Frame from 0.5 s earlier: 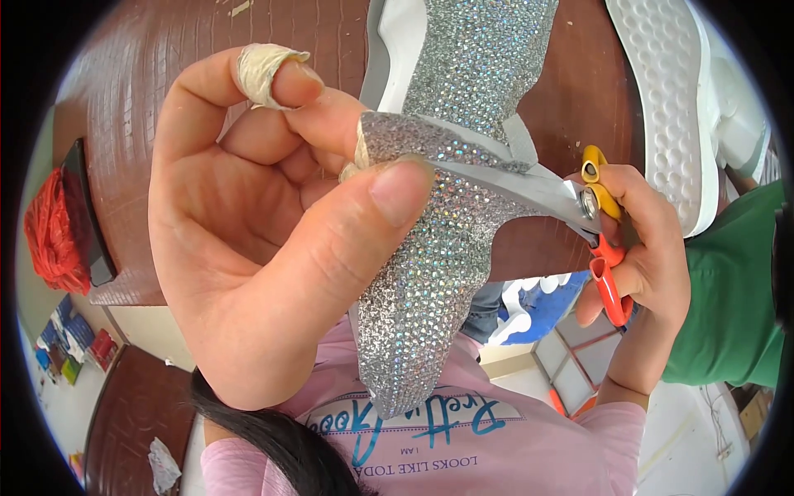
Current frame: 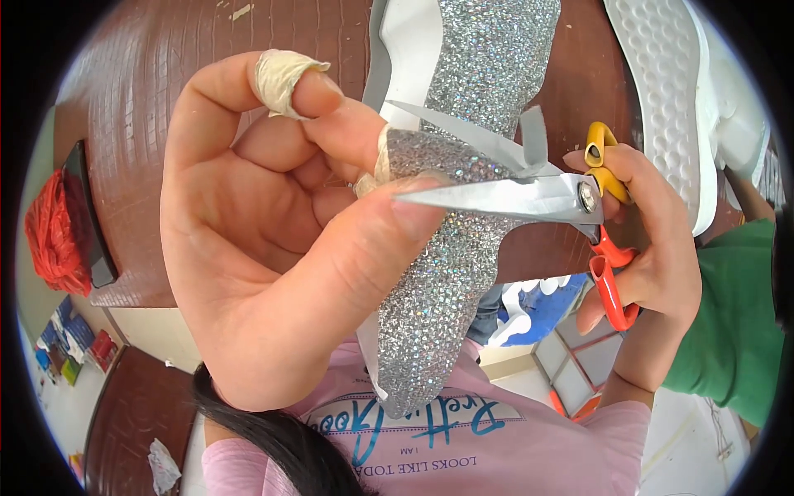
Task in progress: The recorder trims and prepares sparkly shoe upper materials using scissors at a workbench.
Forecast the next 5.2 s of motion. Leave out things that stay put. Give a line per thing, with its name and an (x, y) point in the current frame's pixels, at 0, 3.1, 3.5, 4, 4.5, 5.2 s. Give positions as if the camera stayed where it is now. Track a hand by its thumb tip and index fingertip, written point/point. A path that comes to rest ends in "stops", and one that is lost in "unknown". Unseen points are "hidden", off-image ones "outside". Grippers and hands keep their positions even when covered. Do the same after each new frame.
sparkly silver shoe upper: (453, 167) (427, 170) (468, 152) (432, 153) (432, 131) (437, 136)
scissors with red and yellow handles: (586, 198) (126, 54) stops
left hand: (393, 208)/(326, 61) (373, 184)/(273, 49) (389, 211)/(277, 17) (338, 245)/(361, 43) (390, 145)/(289, 11) (346, 201)/(278, 25)
right hand: (579, 337)/(590, 168) (606, 211)/(615, 177) (599, 330)/(597, 293) (463, 274)/(479, 199) (466, 241)/(479, 212) (476, 242)/(490, 199)

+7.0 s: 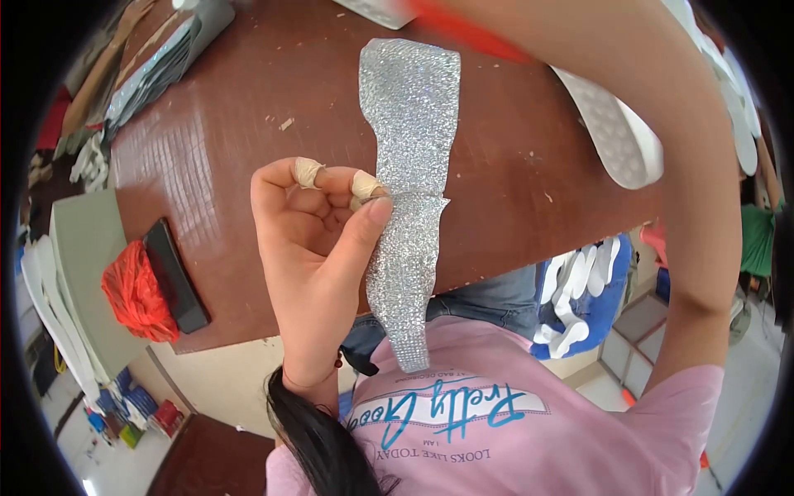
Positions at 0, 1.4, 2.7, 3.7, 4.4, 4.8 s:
scissors with red and yellow handles: (459, 27) (534, 190) (567, 154) (561, 171) (553, 179) (409, 81)
left hand: (374, 215)/(314, 176) (386, 218)/(324, 190) (388, 215)/(327, 186) (387, 210)/(333, 182) (388, 206)/(332, 183) (393, 216)/(335, 195)
right hand: (558, 120)/(562, 87) (591, 294)/(546, 148) (592, 253)/(583, 150) (640, 287)/(620, 153) (606, 268)/(593, 183) (417, 77)/(399, 33)

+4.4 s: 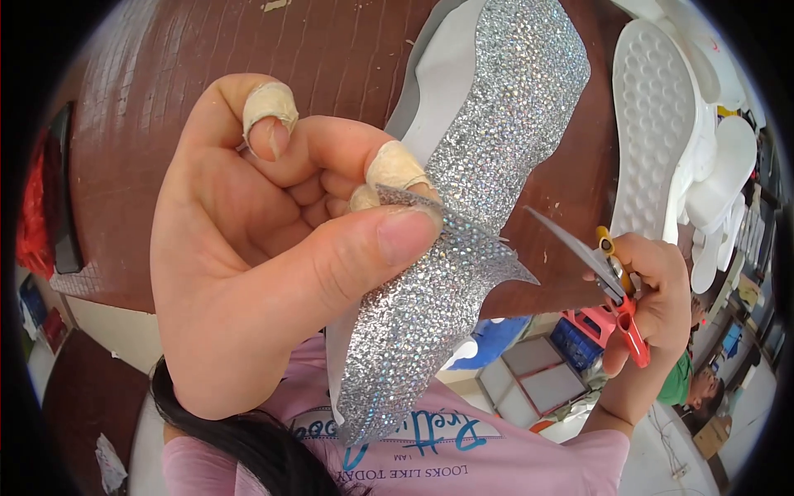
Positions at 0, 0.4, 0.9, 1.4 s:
sparkly silver shoe upper: (462, 229) (443, 236) (445, 237) (499, 220)
scissors with red and yellow handles: (614, 279) (508, 35) (144, 23) (144, 23)
left hand: (403, 228)/(300, 119) (386, 233)/(292, 146) (356, 234)/(237, 150) (441, 234)/(311, 107)
right hand: (598, 383)/(606, 271) (569, 43)/outside outside (550, 246)/(542, 223)

